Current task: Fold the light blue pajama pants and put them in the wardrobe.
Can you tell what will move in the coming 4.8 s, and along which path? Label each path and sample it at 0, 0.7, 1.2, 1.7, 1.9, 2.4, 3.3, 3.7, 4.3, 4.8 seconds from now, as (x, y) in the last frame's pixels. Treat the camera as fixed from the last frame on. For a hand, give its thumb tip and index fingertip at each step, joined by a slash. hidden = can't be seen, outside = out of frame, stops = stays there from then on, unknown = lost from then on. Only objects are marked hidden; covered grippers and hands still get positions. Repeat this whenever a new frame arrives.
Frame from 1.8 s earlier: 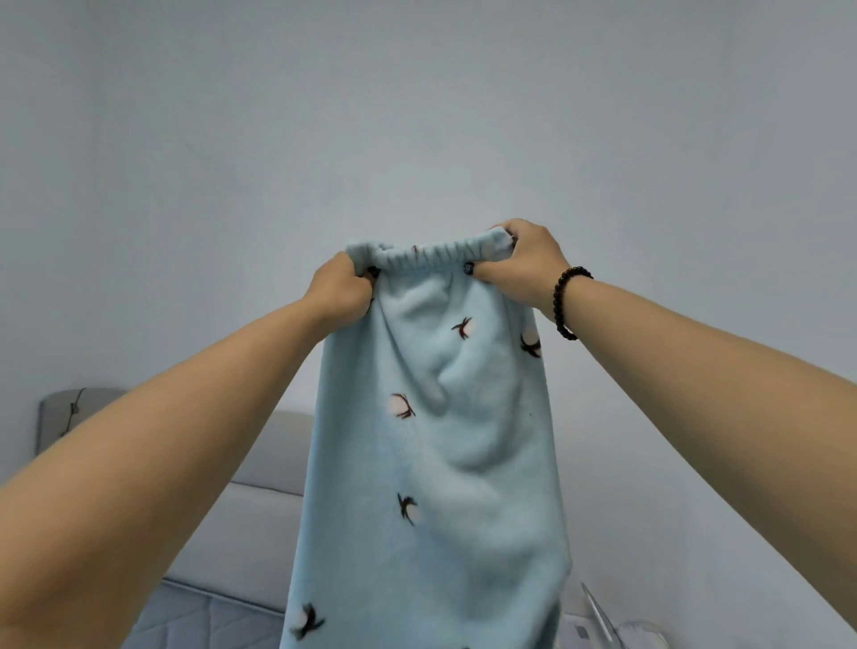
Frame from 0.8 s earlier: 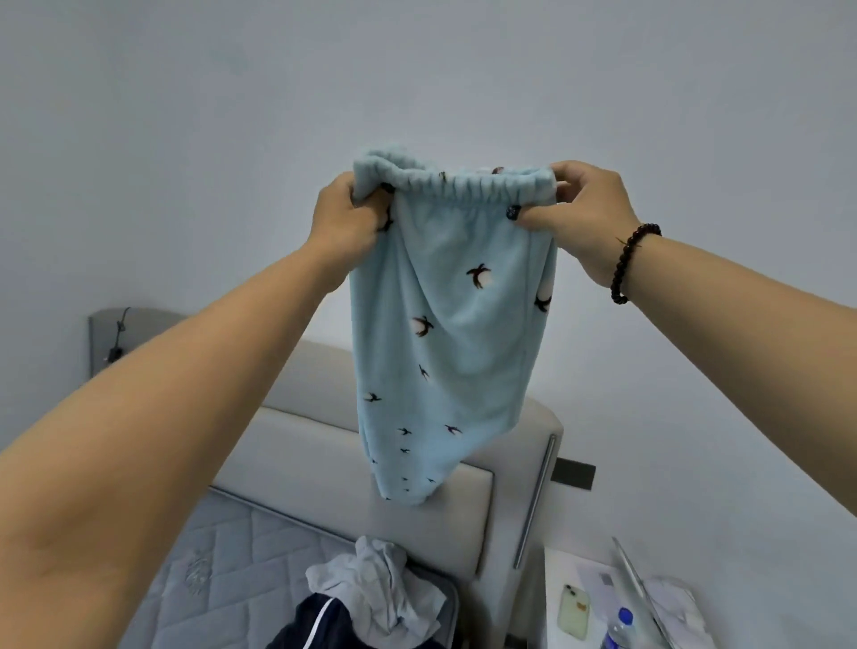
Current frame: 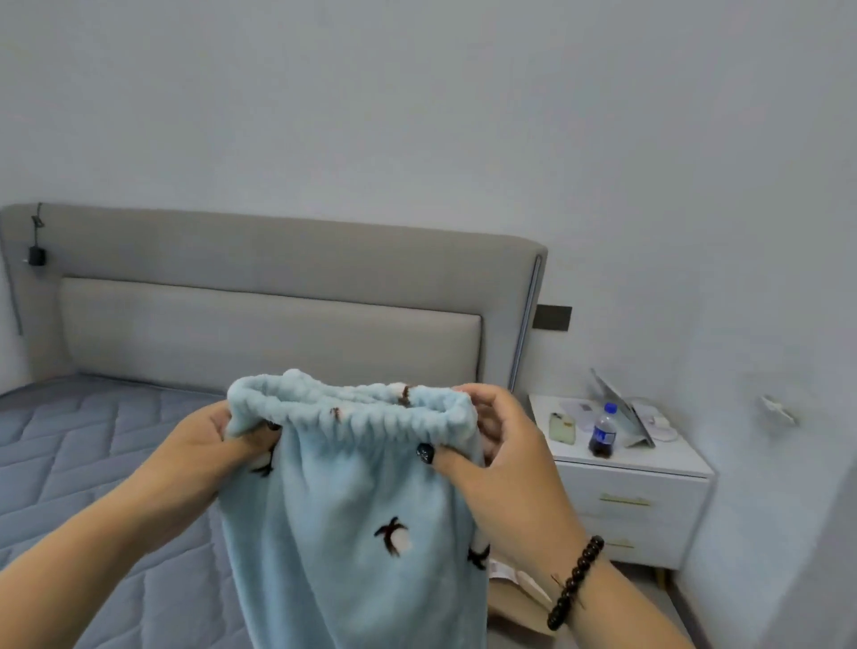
light blue pajama pants: (359, 522) outside outside (342, 556) (374, 525) (349, 613) outside outside outside outside
left hand: (293, 439)/(296, 429) outside outside (328, 464)/(329, 489) (364, 434)/(361, 448) (319, 593)/(321, 595) outside outside (270, 563)/(271, 536) (307, 599)/(300, 597)
right hand: (428, 456)/(442, 402) outside outside (401, 514)/(409, 488) (422, 464)/(442, 439) outside/(376, 611) outside outside (407, 545)/(402, 524) (399, 637)/(422, 639)

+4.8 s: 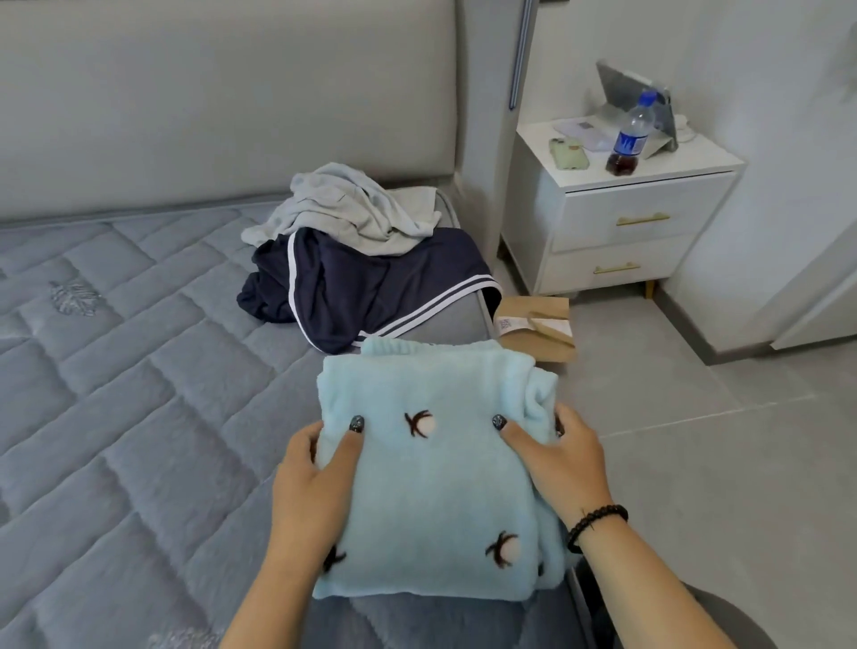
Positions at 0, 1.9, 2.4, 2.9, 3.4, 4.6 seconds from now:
light blue pajama pants: (431, 475) (543, 521) (740, 445) (851, 402) outside hidden
left hand: (357, 421)/(341, 420) (476, 478)/(494, 508) unknown
right hand: (498, 418)/(524, 410) (620, 486)/(576, 464) unknown

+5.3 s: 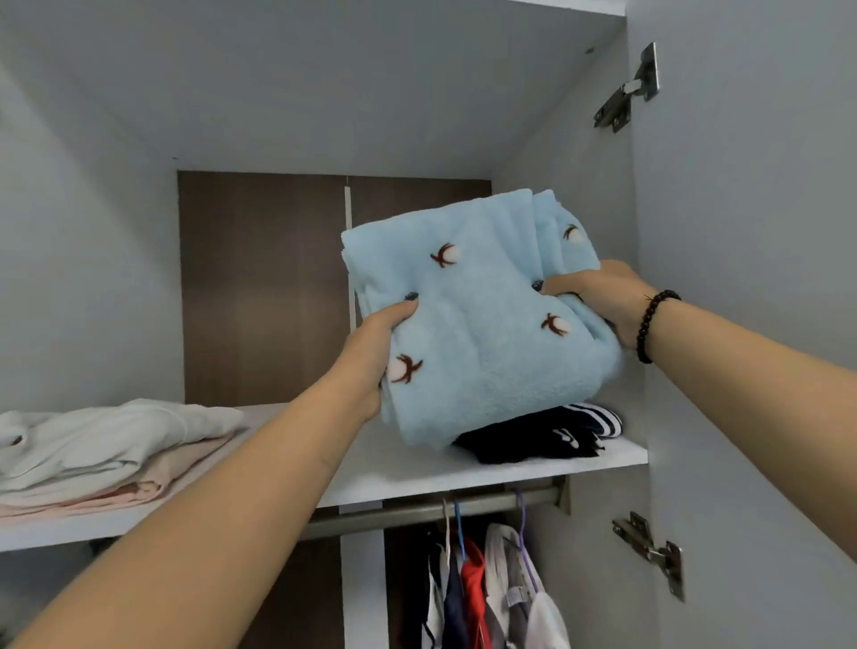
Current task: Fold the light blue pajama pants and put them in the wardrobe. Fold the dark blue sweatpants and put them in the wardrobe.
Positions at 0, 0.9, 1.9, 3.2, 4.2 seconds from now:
light blue pajama pants: (479, 318) (521, 381) (510, 399) (604, 399) hidden
left hand: (420, 304)/(426, 308) (471, 354)/(479, 367) (477, 356)/(464, 349) (376, 490)/(365, 511) unknown
right hand: (535, 291)/(544, 285) (558, 347)/(556, 343) (498, 362)/(494, 355) (499, 478)/(486, 435) unknown

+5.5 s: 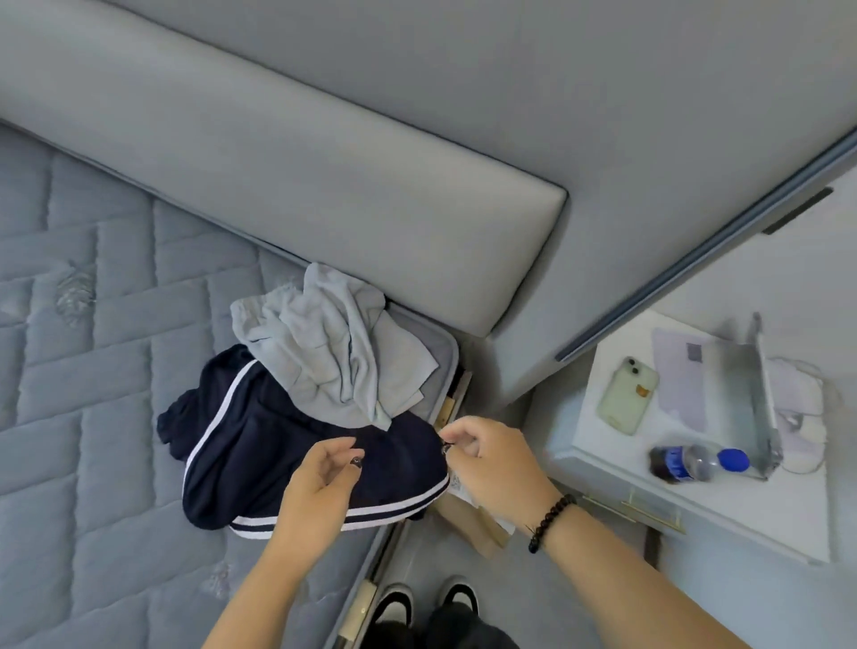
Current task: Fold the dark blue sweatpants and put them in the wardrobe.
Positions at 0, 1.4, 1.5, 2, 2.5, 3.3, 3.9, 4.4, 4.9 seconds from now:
dark blue sweatpants with white stripes: (295, 455) (295, 500) (311, 518) outside hidden hidden hidden hidden hidden
left hand: (352, 468)/(359, 443) (332, 420)/(349, 426) (338, 416)/(368, 421) outside unknown
right hand: (449, 444)/(435, 432) (385, 463)/(368, 434) (425, 475)/(395, 464) unknown

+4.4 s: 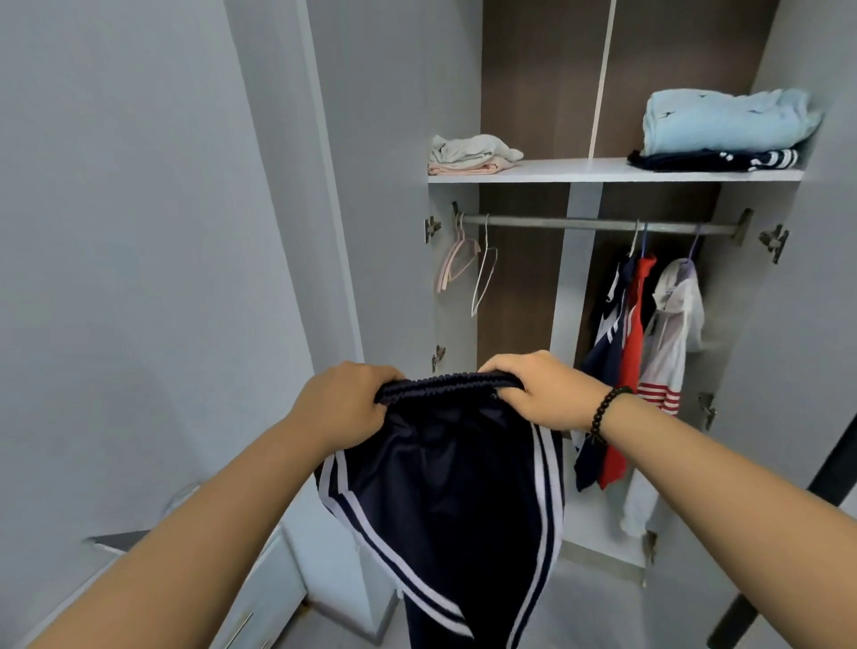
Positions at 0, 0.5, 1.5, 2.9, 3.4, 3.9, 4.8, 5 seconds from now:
dark blue sweatpants with white stripes: (455, 502) (463, 474) (458, 485) (469, 432) (486, 482) (462, 458) (482, 468) (492, 475)
left hand: (382, 398)/(412, 381) (372, 385)/(392, 366) (442, 364)/(438, 355) (458, 451)/(460, 438) (448, 338)/(466, 344) (404, 324)/(411, 319) (433, 407)/(446, 403) (430, 359)/(451, 363)
right hand: (497, 386)/(479, 385) (496, 332)/(488, 334) (459, 381)/(448, 334) (422, 286)/(453, 261) (509, 418)/(495, 445) (523, 412)/(482, 423) (504, 345)/(493, 332) (566, 334)/(519, 361)

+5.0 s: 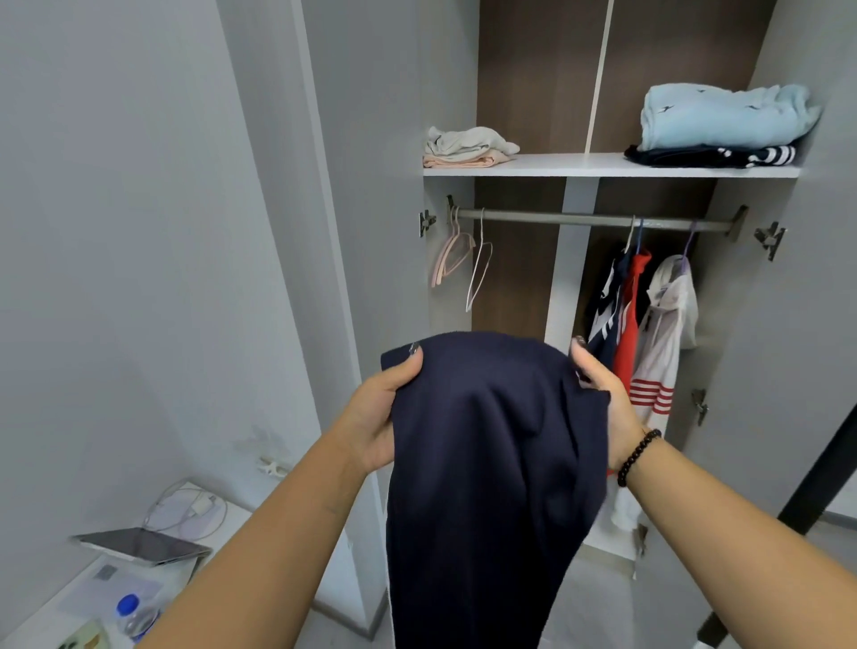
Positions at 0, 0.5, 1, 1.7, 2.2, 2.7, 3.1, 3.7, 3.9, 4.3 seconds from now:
dark blue sweatpants with white stripes: (489, 475) (459, 515) (483, 505) (471, 376) (487, 412) (425, 380) (321, 467) outside outside hidden
left hand: (426, 356)/(447, 360) (375, 368)/(409, 380) (415, 388)/(414, 396) (444, 296)/(432, 278) (416, 296)/(377, 294) (359, 285)/(325, 273) (218, 358)/(197, 339) outside unknown
right hand: (566, 332)/(517, 359) (521, 399)/(483, 410) (508, 360)/(516, 369) (506, 277)/(501, 253) (514, 272)/(504, 245) (485, 266)/(481, 254) (360, 317)/(362, 275) outside outside outside

